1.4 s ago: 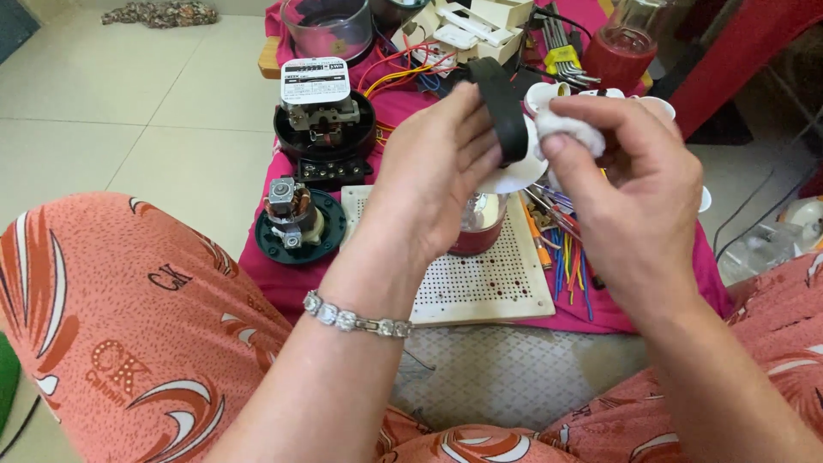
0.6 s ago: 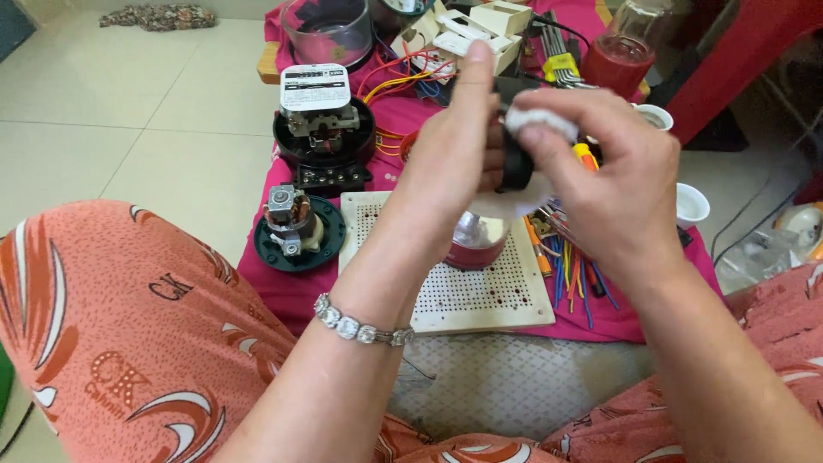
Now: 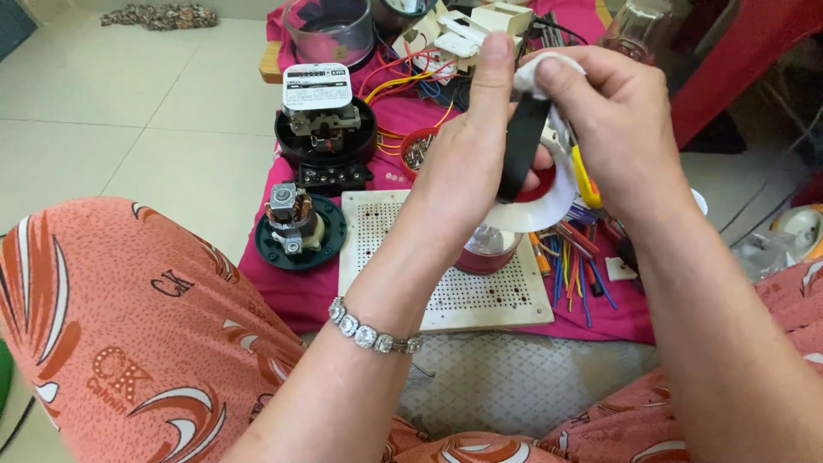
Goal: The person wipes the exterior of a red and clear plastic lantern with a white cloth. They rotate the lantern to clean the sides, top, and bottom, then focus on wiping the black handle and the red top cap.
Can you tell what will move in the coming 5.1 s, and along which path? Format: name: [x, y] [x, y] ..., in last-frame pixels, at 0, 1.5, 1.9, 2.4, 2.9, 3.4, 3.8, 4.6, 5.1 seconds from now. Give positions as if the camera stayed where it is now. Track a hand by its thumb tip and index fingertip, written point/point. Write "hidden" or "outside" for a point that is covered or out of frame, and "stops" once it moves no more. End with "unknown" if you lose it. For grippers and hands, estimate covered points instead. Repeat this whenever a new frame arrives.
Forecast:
red and clear plastic lantern: [517, 199] [526, 198] [538, 200] [561, 197] [557, 195] [555, 201] [558, 181] [548, 200] [557, 191]
white cloth: [540, 73] [592, 99] [565, 111] [596, 108] [604, 129] [574, 129] [561, 169] [563, 171] [578, 131]
left hand: [484, 46]/[543, 162] [510, 114]/[505, 110] [527, 122]/[521, 98] [562, 141]/[556, 92] [551, 136]/[542, 92] [547, 138]/[538, 93] [542, 133]/[539, 95] [543, 134]/[538, 96] [544, 149]/[529, 95]
right hand: [552, 71]/[531, 69] [598, 99]/[595, 85] [554, 126]/[545, 86] [585, 116]/[572, 82] [592, 111]/[590, 103] [571, 139]/[579, 114] [551, 179]/[550, 145] [555, 187]/[544, 154] [569, 141]/[572, 121]

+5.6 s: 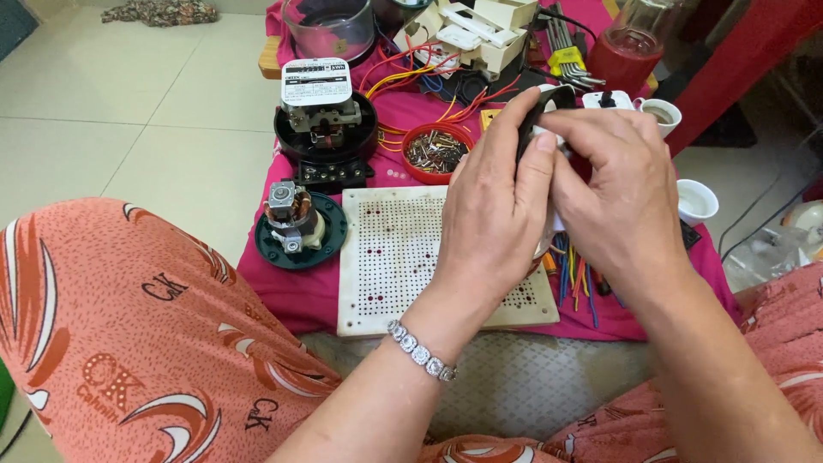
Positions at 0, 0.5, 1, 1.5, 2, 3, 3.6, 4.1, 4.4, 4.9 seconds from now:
red and clear plastic lantern: [550, 212] [549, 223] [561, 199] [557, 210] [567, 194] [572, 200] [573, 197] [547, 155] [545, 157] [571, 197]
white cloth: [547, 136] [565, 131] [583, 126] [554, 136] [602, 149] [620, 169] [607, 139] [583, 184] [580, 141] [554, 139]
left hand: [546, 147]/[533, 96] [543, 147]/[538, 100] [548, 149]/[532, 103] [555, 155]/[530, 105] [560, 157]/[530, 104] [561, 181]/[528, 111] [550, 175]/[528, 113] [560, 166]/[526, 111] [564, 172]/[525, 110] [551, 173]/[531, 109]
right hand: [549, 152]/[546, 124] [543, 168]/[534, 164] [611, 116]/[595, 115] [561, 155]/[552, 123] [601, 163]/[614, 145] [617, 181]/[617, 171] [608, 150]/[605, 135] [577, 204]/[581, 158] [577, 162]/[581, 130] [562, 141]/[550, 134]

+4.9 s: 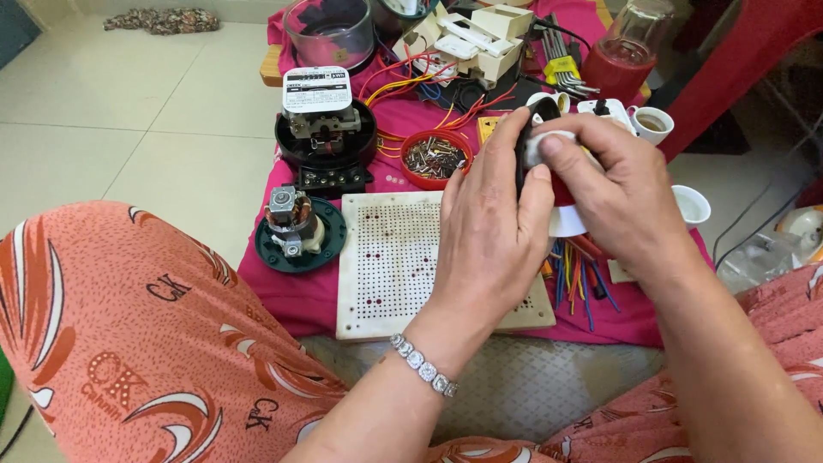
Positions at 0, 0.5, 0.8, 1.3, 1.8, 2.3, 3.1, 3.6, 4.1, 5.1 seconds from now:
red and clear plastic lantern: [561, 199] [558, 193] [555, 195] [559, 202] [527, 205] [538, 213] [535, 207] [541, 207] [527, 202] [524, 205]
white cloth: [545, 144] [548, 115] [539, 122] [538, 123] [535, 120] [525, 130] [508, 147] [523, 175] [525, 156] [527, 126]
left hand: [541, 176]/[522, 115] [542, 175]/[519, 113] [538, 177]/[510, 114] [541, 180]/[515, 116] [480, 179]/[495, 151] [529, 149]/[519, 135] [506, 185]/[513, 146] [523, 213]/[529, 169] [526, 116]/[524, 108] [524, 123]/[515, 130]
right hand: [552, 145]/[541, 139] [544, 118]/[549, 111] [538, 130]/[538, 123] [538, 136]/[546, 127] [536, 130]/[542, 124] [547, 105]/[538, 136] [569, 100]/[548, 118] stops

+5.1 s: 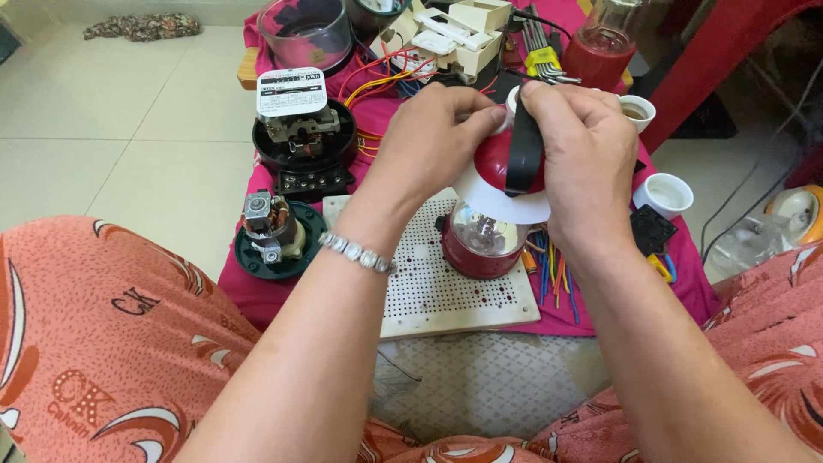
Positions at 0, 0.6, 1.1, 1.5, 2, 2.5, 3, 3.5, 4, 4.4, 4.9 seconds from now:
white cloth: [503, 118] [488, 151] [496, 139] [484, 127] [467, 193] [472, 129] [453, 187] [434, 150] [439, 166] [432, 165] [463, 185]
left hand: [498, 116]/[491, 123] [500, 190]/[501, 168] [493, 131]/[498, 121] [475, 124]/[476, 120] [474, 203]/[465, 156] [461, 123]/[460, 120] [450, 194]/[436, 172] [450, 152]/[452, 142] [442, 173]/[445, 158] [433, 164]/[436, 148] [471, 192]/[461, 174]
right hand: [538, 89]/[525, 105] [538, 89]/[523, 100] [530, 92]/[521, 107] [529, 88]/[519, 105] [528, 88]/[516, 103] [527, 94]/[514, 109] [526, 86]/[513, 109] [537, 127]/[535, 82] [558, 124]/[556, 97] [544, 131]/[566, 129] [578, 157]/[603, 91]

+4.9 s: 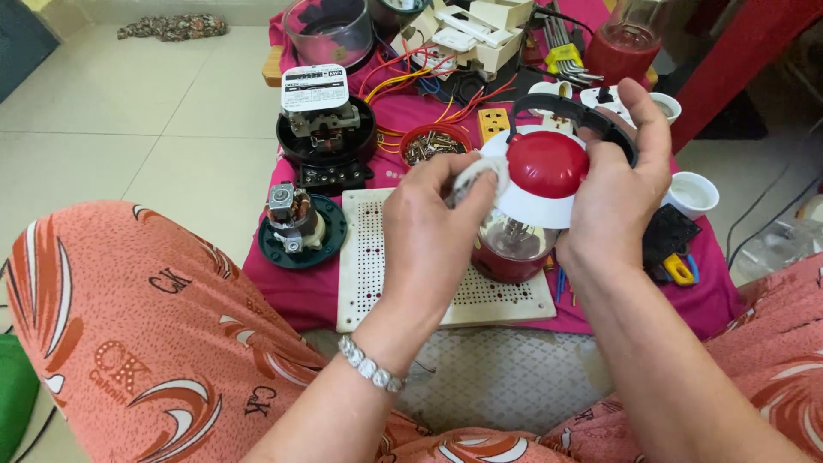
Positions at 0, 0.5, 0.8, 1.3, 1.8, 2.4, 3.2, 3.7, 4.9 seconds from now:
red and clear plastic lantern: [527, 203] [530, 207] [537, 208] [536, 200] [536, 208] [509, 198] [489, 173] [501, 152] [509, 223]
white cloth: [481, 176] [519, 148] [520, 175] [554, 125] [514, 184] [469, 133] [520, 211] [534, 199] [604, 148]
left hand: [489, 183]/[480, 166] [512, 152]/[506, 134] [520, 184]/[512, 160] [544, 123]/[532, 113] [513, 194]/[498, 181] [473, 135]/[457, 129] [527, 253]/[529, 226] [533, 200]/[528, 182] [563, 121]/[505, 116]
right hand: [596, 152]/[622, 86] [593, 144]/[602, 105] [589, 140]/[598, 109] [588, 140]/[597, 103] [587, 146]/[596, 112] [581, 153]/[584, 126] [606, 144]/[547, 127] [611, 144]/[552, 130] [618, 154]/[630, 122]

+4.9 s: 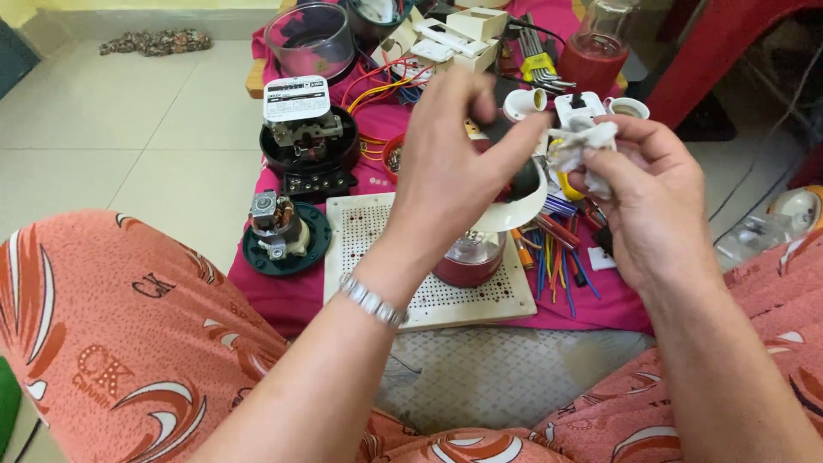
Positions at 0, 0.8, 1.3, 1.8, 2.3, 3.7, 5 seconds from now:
red and clear plastic lantern: [491, 216] [489, 199] [494, 205] [502, 204] [501, 204] [446, 199] [454, 219]
white cloth: [581, 148] [469, 124] [566, 164] [560, 172] [563, 174] [535, 167] [496, 148]
left hand: [537, 120]/[485, 116] [465, 186]/[429, 128] [451, 174]/[448, 128] [463, 175]/[451, 134] [464, 169]/[455, 125] [463, 182]/[408, 118] [404, 142]/[428, 144]
right hand: [594, 153]/[604, 123] [484, 129]/[470, 125] [564, 176]/[565, 155] [561, 179]/[567, 173] [565, 184]/[568, 173] [538, 180]/[515, 154] [508, 157]/[496, 150]

